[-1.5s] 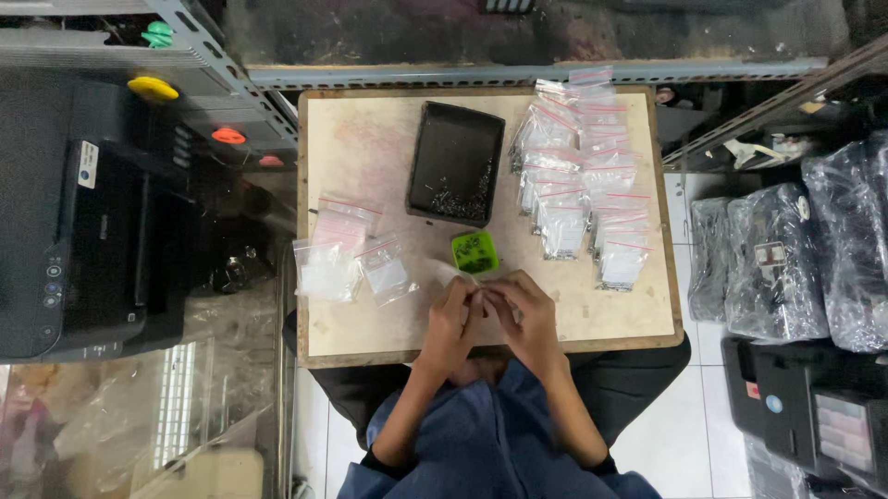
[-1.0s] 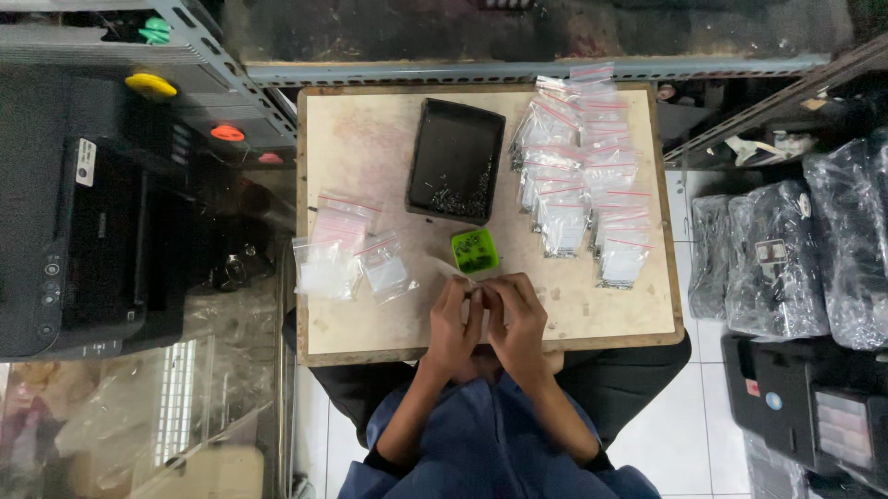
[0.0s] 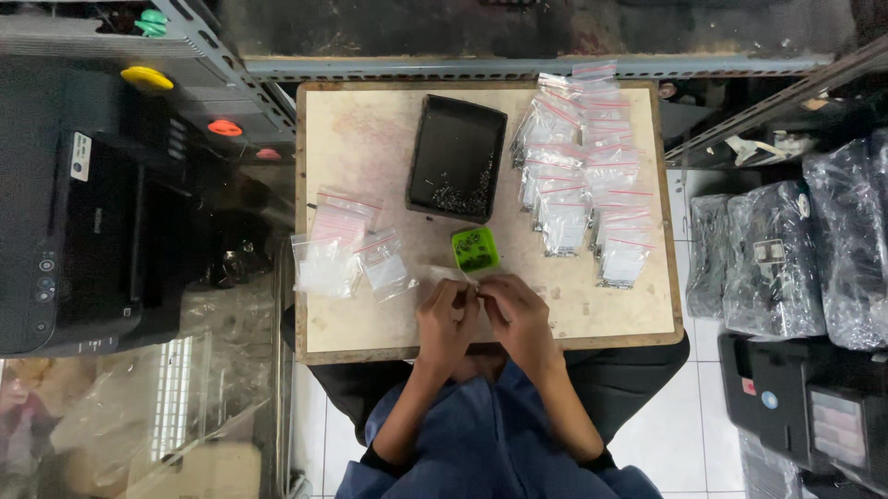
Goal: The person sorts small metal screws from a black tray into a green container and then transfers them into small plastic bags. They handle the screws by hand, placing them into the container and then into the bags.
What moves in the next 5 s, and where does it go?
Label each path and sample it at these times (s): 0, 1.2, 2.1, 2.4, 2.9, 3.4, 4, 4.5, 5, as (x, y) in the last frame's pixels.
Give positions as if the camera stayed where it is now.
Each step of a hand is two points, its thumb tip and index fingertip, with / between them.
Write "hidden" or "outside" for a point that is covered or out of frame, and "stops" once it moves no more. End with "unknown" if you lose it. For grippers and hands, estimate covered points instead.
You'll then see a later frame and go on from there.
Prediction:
small clear zip bag: (452, 277) (471, 312) (467, 306) (463, 306) (451, 324) (449, 329) (447, 308) (443, 285) (472, 276)
small green container: (475, 249) (475, 249) (475, 249) (475, 249) (475, 249) (475, 249) (475, 249) (483, 250) (510, 264)
left hand: (470, 287)/(471, 297) (470, 284)/(478, 283) (487, 330)/(473, 276) (479, 336)/(467, 280) (476, 353)/(474, 309) (468, 347)/(469, 307) (461, 328)/(455, 285) (469, 296)/(430, 255) (495, 283)/(467, 249)
right hand: (483, 289)/(478, 288) (491, 306)/(475, 290) (492, 311)/(473, 321) (473, 329)/(462, 325) (469, 345)/(464, 337) (469, 335)/(457, 336) (490, 296)/(483, 288) (468, 270)/(507, 241) (512, 292)/(534, 250)

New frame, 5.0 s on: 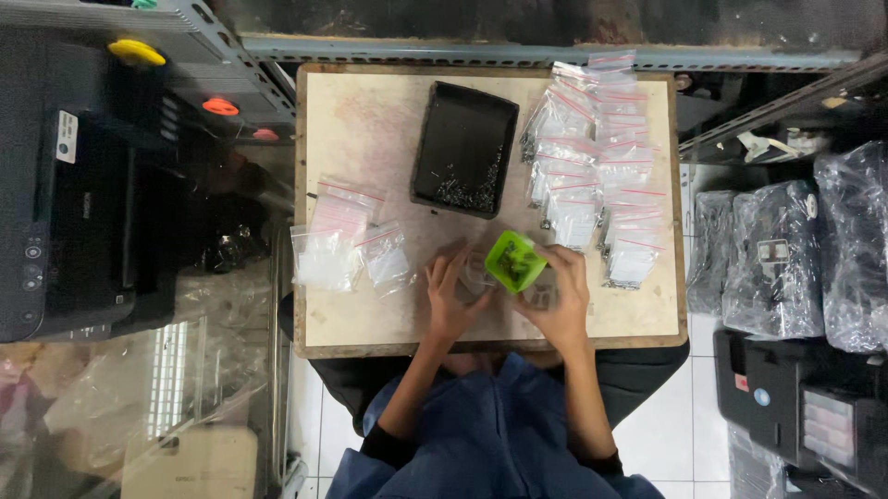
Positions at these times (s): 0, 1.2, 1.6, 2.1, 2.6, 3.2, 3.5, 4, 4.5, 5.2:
small clear zip bag: (475, 273) (477, 277) (470, 280) (472, 277) (474, 283) (477, 290) (477, 293) (484, 296) (487, 299) (497, 300)
small green container: (515, 262) (511, 255) (500, 242) stops
left hand: (498, 281)/(471, 245) (498, 287)/(473, 254) (492, 289)/(455, 251) (449, 267)/(456, 249) (451, 275)/(451, 272) (465, 283)/(467, 282) (463, 287)/(466, 286) (477, 292)/(477, 291) (479, 300)/(483, 298) (483, 297)/(488, 293)
right hand: (516, 290)/(540, 248) (523, 278)/(517, 258) (498, 267)/(537, 218) (476, 293)/(490, 279) (499, 278)/(498, 276) (506, 280)/(505, 281) (499, 287)/(500, 287) (490, 293)/(492, 293) (487, 302)/(497, 308) (485, 300)/(498, 296)

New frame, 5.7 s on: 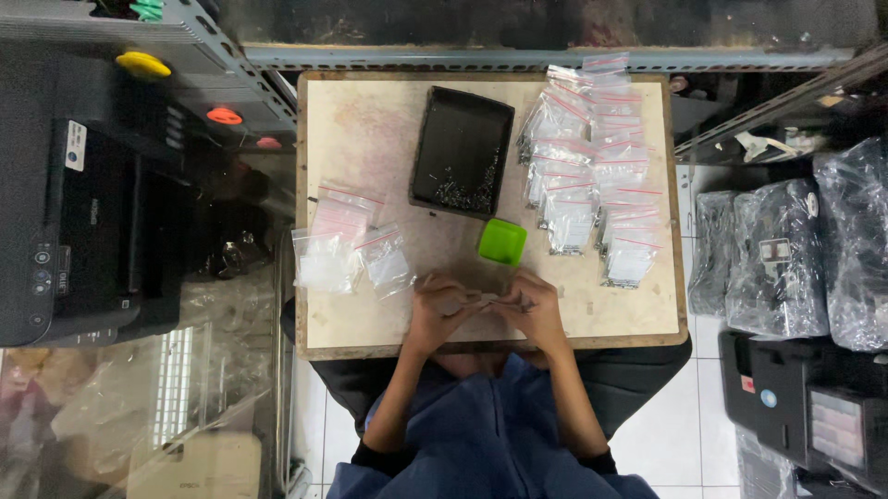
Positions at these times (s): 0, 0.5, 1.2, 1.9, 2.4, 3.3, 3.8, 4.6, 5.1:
small clear zip bag: (486, 297) (493, 296) (458, 273) (533, 288) (628, 245) (626, 255) stops
black rectangular tray: (462, 152) (462, 152) (462, 152) (462, 152) (462, 152) (458, 150) (472, 142) (414, 156) (434, 162)
left hand: (483, 301)/(470, 302) (471, 285)/(482, 284) (496, 288)/(525, 284) (541, 312)/(521, 345) (485, 290)/(493, 287) (500, 274)/(464, 241) (469, 231)/(420, 206) (441, 210)/(409, 189) (456, 213)/(430, 192)
right hand: (486, 303)/(510, 306) (512, 303)/(514, 305) (551, 280)/(552, 266) (533, 312)/(534, 299) (597, 264)/(611, 253) (489, 161)/(504, 153) (493, 175)/(509, 155) (465, 172)/(454, 169) (470, 167)/(458, 170)

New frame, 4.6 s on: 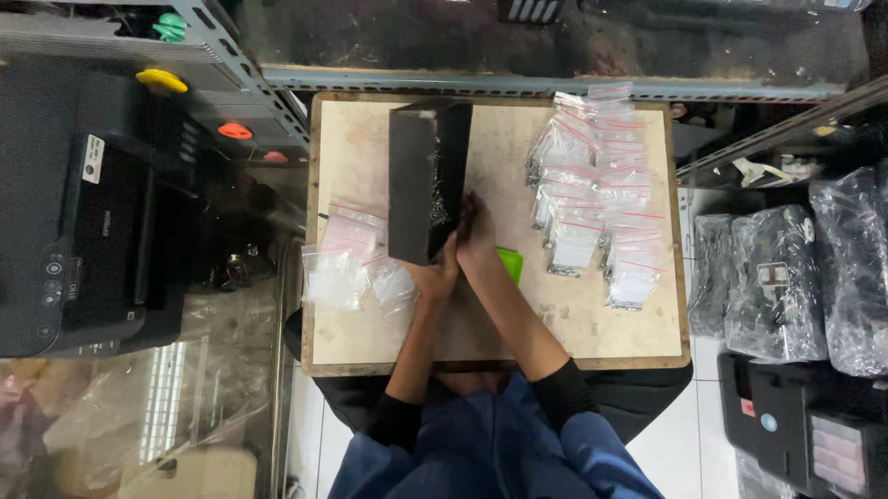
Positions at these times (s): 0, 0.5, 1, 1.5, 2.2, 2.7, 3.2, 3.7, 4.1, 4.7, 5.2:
black rectangular tray: (427, 180) (447, 187) (467, 190) (475, 192) (475, 192) (448, 187) (447, 187) (435, 179) (397, 159) (457, 164) (462, 168)
handful of small metal screws: hidden hidden hidden hidden hidden (468, 227) (470, 229) (473, 230) (481, 234) (534, 242) (550, 262)
left hand: (452, 232)/(420, 211) (465, 236)/(441, 214) (463, 244)/(437, 212) (457, 239)/(429, 216) (452, 244)/(430, 212) (458, 242)/(443, 216) (463, 237)/(440, 217) (463, 234)/(430, 216) (421, 213)/(398, 213) (456, 212)/(442, 237) (525, 290)/(492, 241)
right hand: (471, 193)/(461, 190) (478, 189)/(466, 191) (477, 195)/(482, 209) (479, 195)/(477, 205) (477, 191)/(467, 198) (461, 201)/(453, 199) (463, 204)/(459, 207) (470, 193)/(458, 196) (488, 205)/(475, 190) (550, 213)/(542, 206) (568, 226)/(570, 245)

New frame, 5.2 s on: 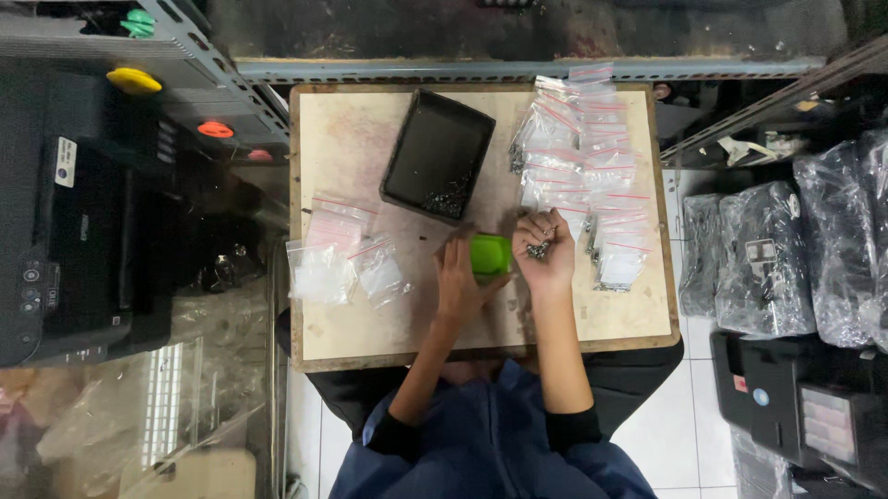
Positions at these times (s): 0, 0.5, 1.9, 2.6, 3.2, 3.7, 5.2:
small green container: (488, 255) (477, 251) (470, 260) stops
handful of small metal screws: (537, 248) (538, 250) (463, 269) (452, 268) (444, 267) hidden hidden
left hand: (514, 278)/(478, 229) (508, 260)/(440, 219) (450, 233)/(474, 219) (425, 246)/(442, 266) (425, 241)/(438, 258) (400, 240)/(405, 264) (415, 244)/(415, 270)
right hand: (554, 211)/(557, 230) (551, 217)/(554, 230) (479, 255)/(468, 241) (446, 278)/(435, 270) (463, 265)/(463, 256) (483, 254)/(490, 247) (481, 255)/(481, 253)

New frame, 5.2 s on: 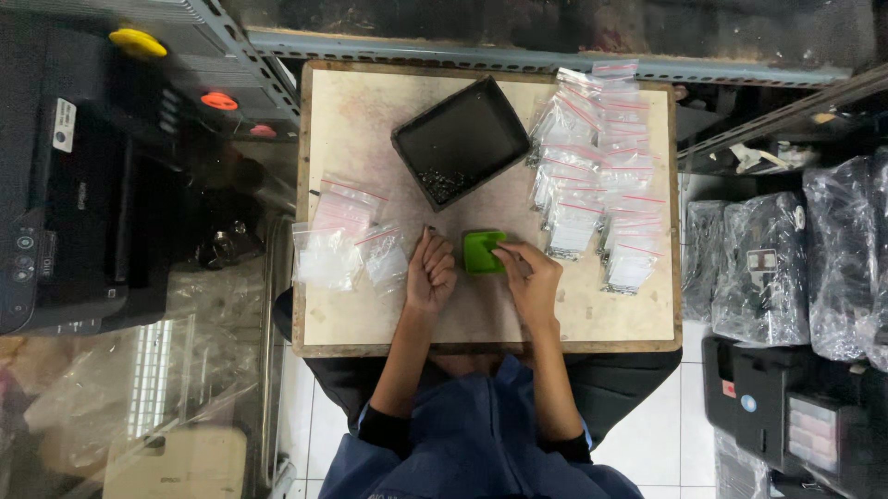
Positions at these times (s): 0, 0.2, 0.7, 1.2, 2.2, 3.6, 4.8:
left hand: (425, 232)/(423, 258) (425, 231)/(423, 258) (425, 232)/(423, 258) (426, 231)/(424, 259) (427, 232)/(425, 258) (427, 233)/(426, 260) (439, 232)/(489, 270)
right hand: (494, 248)/(494, 246) (495, 246)/(496, 244) (499, 248)/(500, 244) (494, 255)/(493, 248) (499, 254)/(495, 246) (512, 259)/(501, 243) (497, 257)/(483, 247)

